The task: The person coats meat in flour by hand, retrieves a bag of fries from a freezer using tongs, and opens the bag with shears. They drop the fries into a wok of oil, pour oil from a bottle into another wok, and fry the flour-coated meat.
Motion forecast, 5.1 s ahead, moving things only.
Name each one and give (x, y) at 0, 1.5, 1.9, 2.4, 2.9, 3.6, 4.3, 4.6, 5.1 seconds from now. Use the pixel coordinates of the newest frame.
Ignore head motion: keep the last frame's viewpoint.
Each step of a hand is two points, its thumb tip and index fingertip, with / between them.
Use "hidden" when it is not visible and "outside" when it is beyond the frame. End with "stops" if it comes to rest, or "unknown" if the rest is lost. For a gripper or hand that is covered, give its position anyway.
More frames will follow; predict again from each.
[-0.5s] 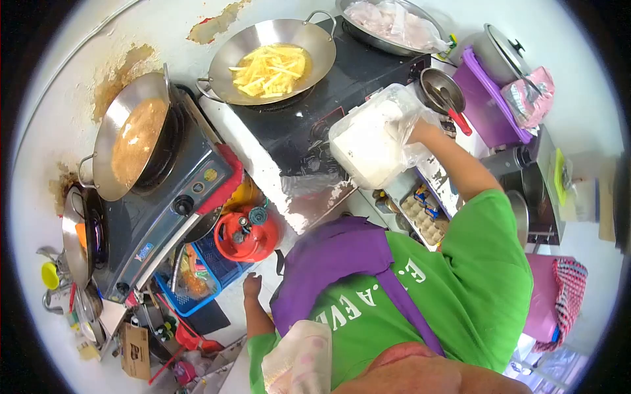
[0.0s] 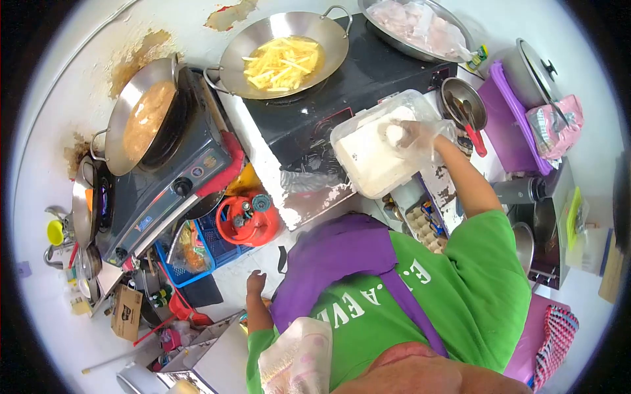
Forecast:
flour-coated piece of meat: (395, 133) (157, 113) (162, 110) stops
flour-coated piece of meat: hidden hidden hidden hidden hidden (380, 131) (390, 123) (393, 120) (111, 103)
left hand: (266, 274)/(259, 271) (270, 296)/(267, 296) (263, 292)/(259, 292) (261, 264)/(256, 261) (271, 284)/(264, 282) (268, 269)/(262, 266) (265, 274)/(259, 271) (261, 273)/(255, 271) (267, 286)/(263, 284)
right hand: (399, 141)/(394, 128) (148, 99)/(149, 94) (164, 63)/(150, 60) (391, 127)/(386, 112) (401, 121)/(399, 108) (383, 132)/(385, 124) (402, 131)/(399, 119) (406, 124)/(397, 110) (123, 89)/(118, 73)

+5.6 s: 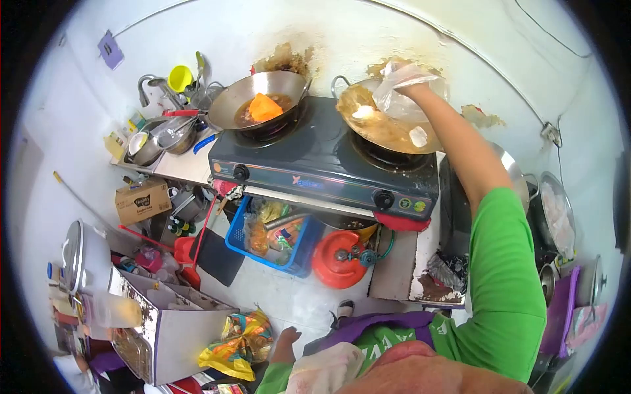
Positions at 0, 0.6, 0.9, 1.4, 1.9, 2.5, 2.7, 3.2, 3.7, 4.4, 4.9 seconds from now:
clear plastic tub of flour: (497, 284) (497, 284) (497, 284) (497, 284) (510, 283) (496, 283) (499, 292) (436, 347) (449, 326) (458, 327) (485, 323)
black and grey patterned cloth: (449, 271) (449, 271) (449, 271) (449, 271) (449, 271) (449, 271) (449, 271) (449, 271) (463, 269) (466, 242) (509, 256)
left hand: (303, 332)/(297, 331) (496, 286)/(496, 260) (496, 303)/(507, 285) (505, 274)/(510, 267) (506, 293)/(512, 286) (489, 291)/(482, 278) (484, 306)/(478, 301) (439, 321)/(450, 312) (452, 286)/(462, 277) (471, 252)/(467, 243) (500, 270)/(504, 265)
right hand: (386, 78)/(391, 74) (521, 236)/(528, 227) (511, 280)/(513, 277) (488, 297)/(487, 296) (509, 302)/(511, 293) (500, 307)/(507, 308) (497, 320)/(502, 310) (435, 370)/(438, 360) (456, 343)/(455, 342) (462, 340)/(461, 341) (476, 333)/(476, 330)

